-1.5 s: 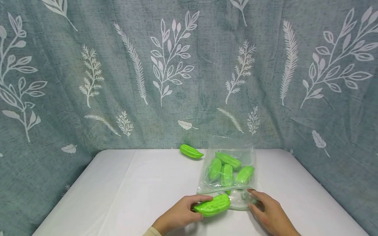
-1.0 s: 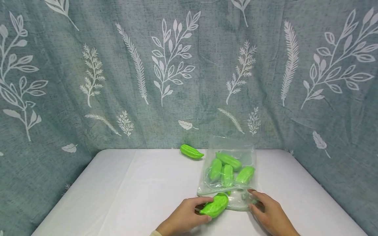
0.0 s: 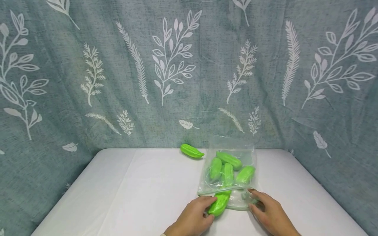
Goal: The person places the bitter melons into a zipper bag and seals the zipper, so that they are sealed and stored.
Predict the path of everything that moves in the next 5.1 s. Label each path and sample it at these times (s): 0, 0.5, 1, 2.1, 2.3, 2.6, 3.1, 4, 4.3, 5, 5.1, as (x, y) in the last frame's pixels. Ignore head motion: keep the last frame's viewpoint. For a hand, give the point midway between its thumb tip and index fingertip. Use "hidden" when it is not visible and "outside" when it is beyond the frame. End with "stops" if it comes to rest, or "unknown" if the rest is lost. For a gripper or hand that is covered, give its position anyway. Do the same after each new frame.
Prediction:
green bitter melon: (220, 203) (222, 201) (222, 202) (225, 197) (226, 194) (227, 192) (226, 191) (227, 190) (227, 189) (227, 182) (227, 182)
left hand: (219, 203) (220, 203) (221, 205) (232, 210) (232, 209) (233, 208) (233, 211) (233, 225) (233, 221) (234, 214) (234, 214)

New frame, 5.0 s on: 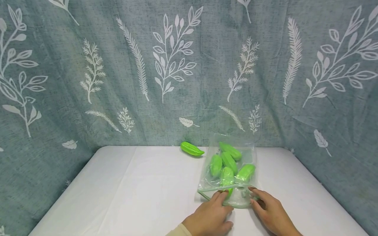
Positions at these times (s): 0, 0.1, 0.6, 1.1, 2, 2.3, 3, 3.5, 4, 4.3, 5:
left hand: (234, 213) (234, 212) (235, 208) (220, 193) (200, 174) (198, 174) (195, 166) (195, 160) (198, 158) (199, 153) (199, 150)

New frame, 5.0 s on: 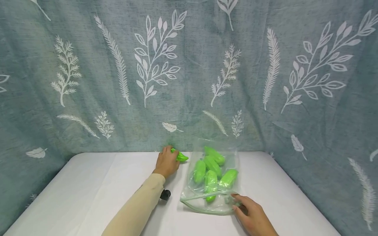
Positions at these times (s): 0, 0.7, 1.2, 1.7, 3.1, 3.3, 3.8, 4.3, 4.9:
green bitter melon: (177, 155) (175, 155) (172, 154) (170, 151) (167, 157) (165, 158) (163, 161) (164, 167) (166, 176)
left hand: (183, 155) (184, 155) (181, 153) (178, 150) (174, 154) (170, 155) (168, 159) (169, 166) (171, 176)

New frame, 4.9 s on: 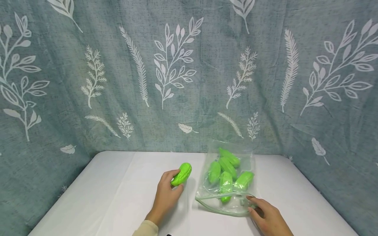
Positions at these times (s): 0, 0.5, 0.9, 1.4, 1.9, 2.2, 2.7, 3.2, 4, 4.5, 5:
green bitter melon: (182, 174) (187, 181) (184, 180) (187, 186) (191, 188) (193, 189) (200, 195) (208, 204) (211, 209) (209, 208) (213, 209)
left hand: (187, 175) (191, 181) (188, 182) (191, 185) (192, 186) (194, 187) (201, 193) (207, 203) (213, 210) (211, 208) (214, 210)

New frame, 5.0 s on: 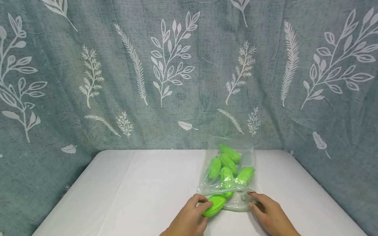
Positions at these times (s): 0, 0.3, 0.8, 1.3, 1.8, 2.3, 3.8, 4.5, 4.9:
green bitter melon: (213, 205) (216, 206) (219, 203) (219, 200) (218, 197) (218, 195) (217, 185) (216, 181) (216, 179)
left hand: (214, 207) (218, 212) (220, 210) (221, 206) (221, 204) (223, 212) (227, 219) (228, 214) (229, 212)

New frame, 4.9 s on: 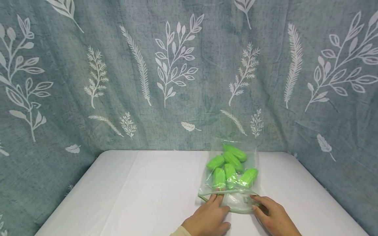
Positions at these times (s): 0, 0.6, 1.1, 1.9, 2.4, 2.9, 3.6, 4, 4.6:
left hand: (231, 213) (231, 217) (230, 216) (226, 211) (225, 210) (233, 214) (247, 202) (256, 204) (259, 204)
right hand: (251, 198) (251, 201) (258, 205) (263, 204) (266, 210) (268, 209) stops

